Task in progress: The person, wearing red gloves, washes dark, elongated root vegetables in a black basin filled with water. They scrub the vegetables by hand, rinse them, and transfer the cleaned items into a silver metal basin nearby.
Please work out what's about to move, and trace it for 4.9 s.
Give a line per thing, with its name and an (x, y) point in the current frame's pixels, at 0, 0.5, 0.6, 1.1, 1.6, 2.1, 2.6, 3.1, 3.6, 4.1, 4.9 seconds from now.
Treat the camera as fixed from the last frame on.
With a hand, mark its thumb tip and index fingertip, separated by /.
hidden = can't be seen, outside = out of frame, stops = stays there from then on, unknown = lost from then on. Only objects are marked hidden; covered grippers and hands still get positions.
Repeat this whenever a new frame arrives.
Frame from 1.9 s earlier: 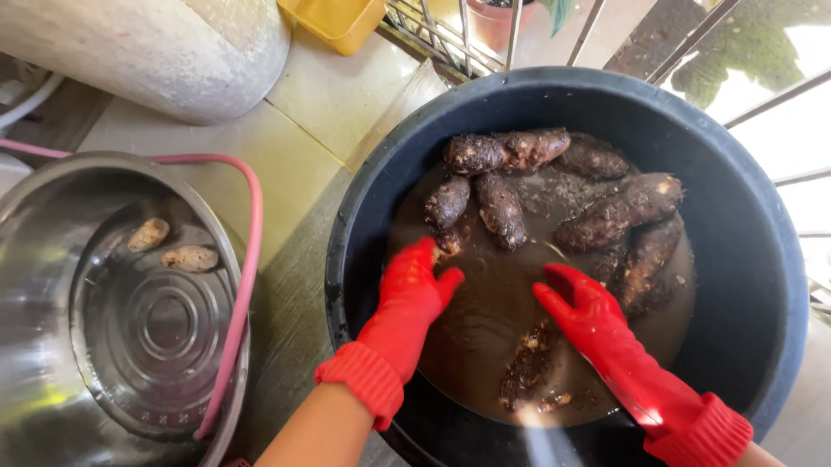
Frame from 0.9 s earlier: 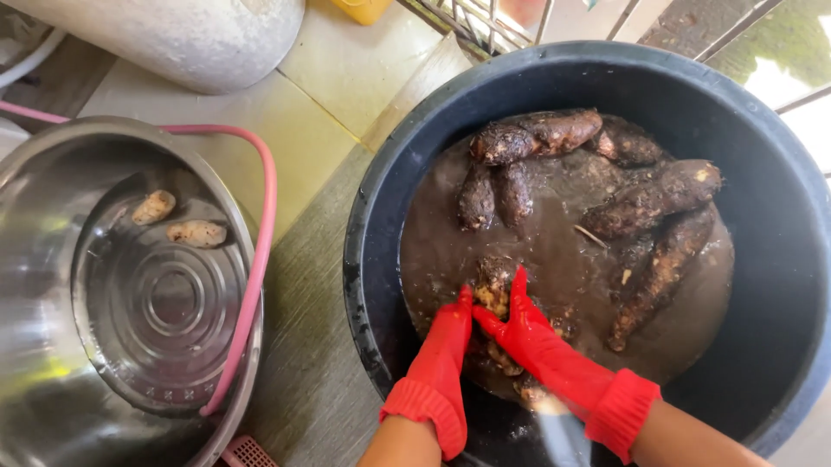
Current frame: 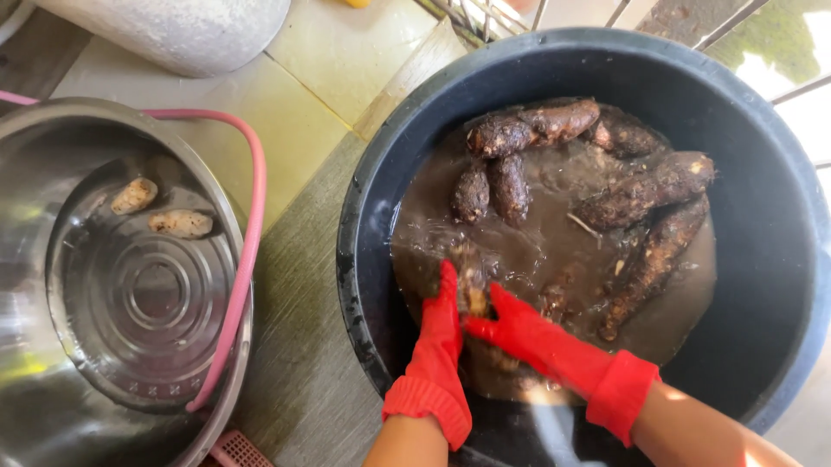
dark mottled root vegetable with pale patches: (473, 292) (458, 294) (462, 297) (483, 308) (484, 313) (479, 288) (477, 286) (474, 285) (467, 294) (479, 280) (484, 291)
left hand: (452, 267)/(452, 287) (436, 267)/(411, 278) (470, 267)/(413, 274) (474, 271)/(422, 276) (440, 265)/(439, 261) (493, 269)/(475, 282) (478, 260)/(465, 259) (477, 260)/(477, 266) (468, 258)/(441, 273) (441, 239)/(433, 256) (452, 252)/(465, 247)
right hand: (456, 324)/(490, 291) (512, 297)/(505, 275) (513, 296)/(512, 288) (526, 359)/(499, 352) (530, 345)/(498, 352) (496, 281)/(482, 251) (488, 310)/(491, 313) (468, 340)/(492, 276) (498, 352)/(491, 296) (492, 321)/(503, 318) (495, 345)/(495, 343)

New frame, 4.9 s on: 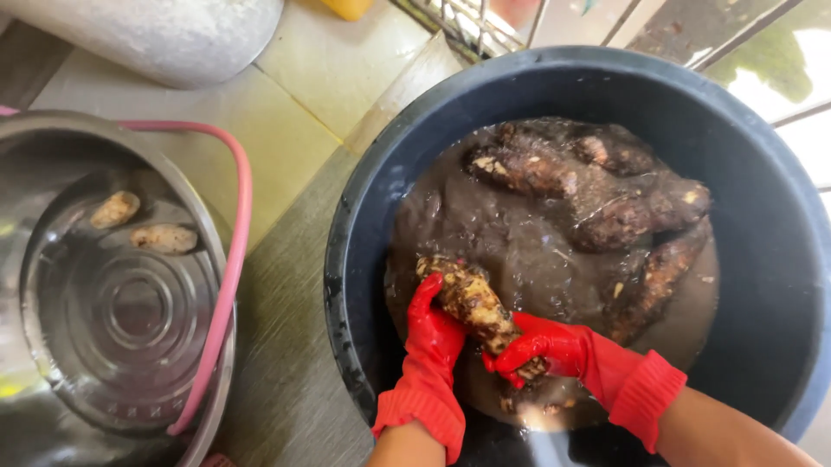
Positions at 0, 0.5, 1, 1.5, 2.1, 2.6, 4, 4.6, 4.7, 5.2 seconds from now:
dark mottled root vegetable with pale patches: (478, 311) (456, 291) (487, 341) (477, 323) (469, 316) (448, 282) (445, 270) (465, 288) (470, 304) (467, 285)
left hand: (444, 268)/(458, 262) (463, 282)/(445, 290) (456, 272)/(459, 264) (431, 276)/(442, 277) (472, 275)/(420, 273) (462, 273)/(422, 280) (480, 274)/(430, 282) (474, 268)/(450, 259) (430, 258)/(427, 273) (469, 267)/(430, 278)
right hand: (489, 367)/(489, 363) (502, 308)/(490, 280) (504, 409)/(500, 340) (514, 377)/(498, 304) (439, 355)/(448, 329) (475, 284)/(491, 281) (496, 310)/(507, 302) (480, 349)/(504, 334) (505, 366)/(523, 335) (484, 304)/(479, 287)

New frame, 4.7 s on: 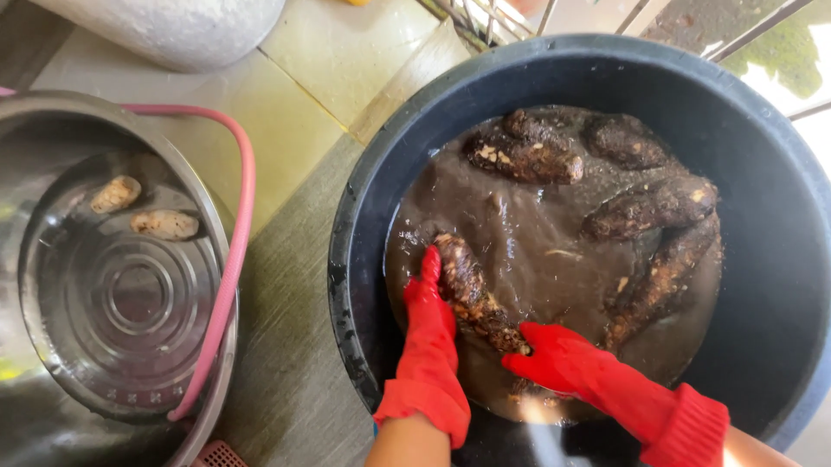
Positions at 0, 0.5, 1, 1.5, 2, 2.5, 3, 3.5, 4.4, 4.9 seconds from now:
dark mottled root vegetable with pale patches: (473, 296) (469, 277) (474, 301) (478, 306) (466, 283) (479, 297) (489, 289) (497, 298) (505, 302) (501, 309)
left hand: (433, 248)/(429, 264) (473, 258)/(432, 269) (482, 262)/(437, 271) (482, 267)/(443, 276) (485, 261)/(471, 271) (441, 245)/(427, 252) (459, 260)/(424, 269) (443, 256)/(448, 252) (480, 277)/(473, 247) (450, 261)/(472, 260)
right hand: (507, 358)/(525, 327) (486, 296)/(481, 279) (474, 325)/(489, 289) (472, 330)/(477, 294) (473, 324)/(496, 287) (478, 331)/(498, 307) (533, 314)/(526, 273) (523, 343)/(514, 327) (546, 353)/(548, 291) (548, 357)/(535, 291)

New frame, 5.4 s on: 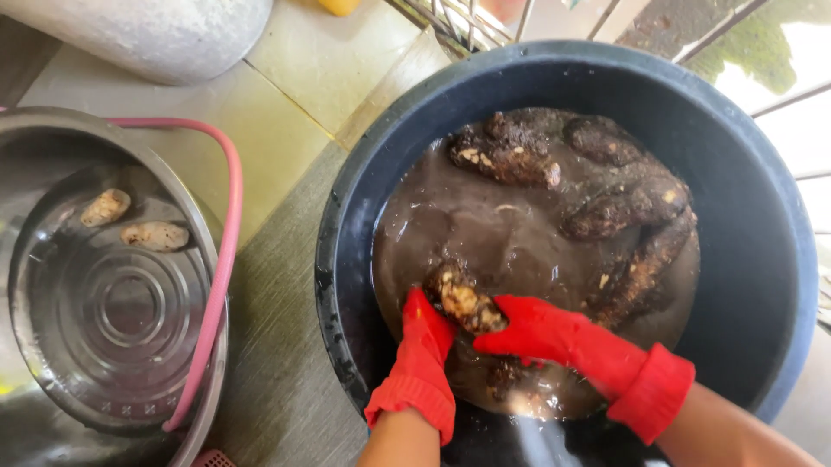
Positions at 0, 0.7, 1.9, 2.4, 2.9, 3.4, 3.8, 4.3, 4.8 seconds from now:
dark mottled root vegetable with pale patches: (470, 305) (459, 273) (433, 271) (433, 260) (438, 262) (439, 267) (442, 257) (488, 282) (357, 374)
left hand: (418, 270)/(446, 277) (475, 275)/(475, 275) (462, 267)/(412, 257) (491, 272)/(424, 249) (486, 263)/(448, 259) (441, 256)/(465, 257) (465, 286)/(450, 274) (457, 297)/(452, 242) (387, 342)/(369, 310)
right hand: (470, 348)/(491, 315) (513, 312)/(493, 281) (488, 309)/(494, 295) (480, 316)/(488, 294) (460, 312)/(471, 304) (493, 329)/(486, 326) (491, 336)/(486, 314) (665, 374)/(671, 342) (664, 373)/(662, 334)

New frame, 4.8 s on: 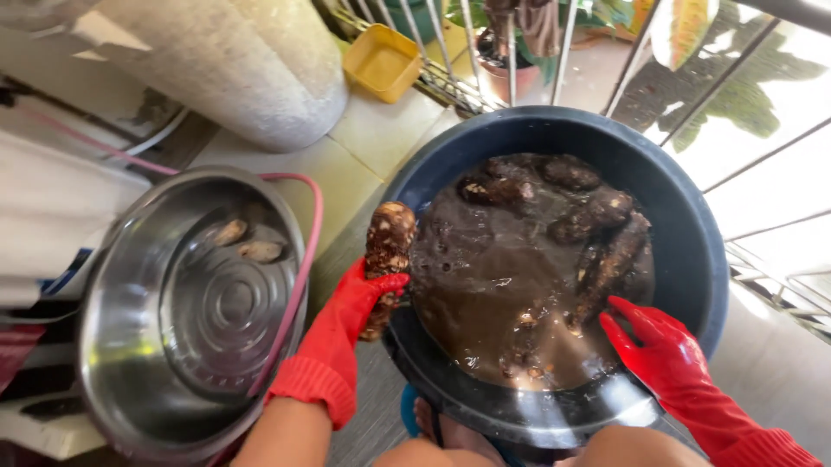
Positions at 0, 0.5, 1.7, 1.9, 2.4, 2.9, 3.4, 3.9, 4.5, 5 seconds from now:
dark mottled root vegetable with pale patches: (386, 266) (423, 286) outside outside hidden hidden hidden hidden hidden hidden
long dark brown root vegetable: (526, 337) (526, 337) (526, 337) (526, 337) (516, 326) (506, 316) (507, 319) (477, 282) (477, 300) (474, 303)
left hand: (406, 276)/(398, 265) (442, 318)/(430, 275) outside (300, 414)/(297, 400) (452, 270)/(450, 257) (477, 307)/(462, 296) (477, 310)/(459, 296) (471, 294)/(449, 290) (474, 304)/(456, 304) (477, 270)/(448, 286)

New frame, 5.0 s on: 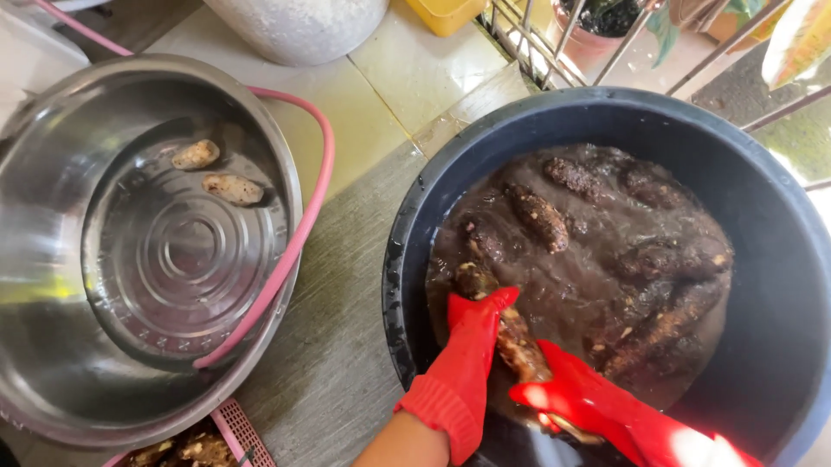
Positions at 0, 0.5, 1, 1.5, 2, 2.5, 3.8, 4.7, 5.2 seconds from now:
long dark brown root vegetable: (509, 331) (504, 331) (500, 317) (507, 309) (509, 319) (510, 338) (507, 301) (509, 298) (500, 304)
left hand: (520, 290)/(468, 294) (483, 278)/(445, 271) (481, 280)/(445, 273) (491, 288)/(465, 287) (507, 304)/(474, 281) (493, 262)/(488, 265) (482, 267)/(444, 258) (485, 259)/(449, 248) (519, 306)/(508, 312)
right hand: (516, 389)/(512, 364) (524, 371)/(536, 325) (526, 357)/(534, 319) (495, 335)/(531, 323) (490, 343)/(517, 304) (513, 296)/(514, 295) (566, 331)/(562, 312) (543, 382)/(546, 363) (531, 372)/(529, 345)

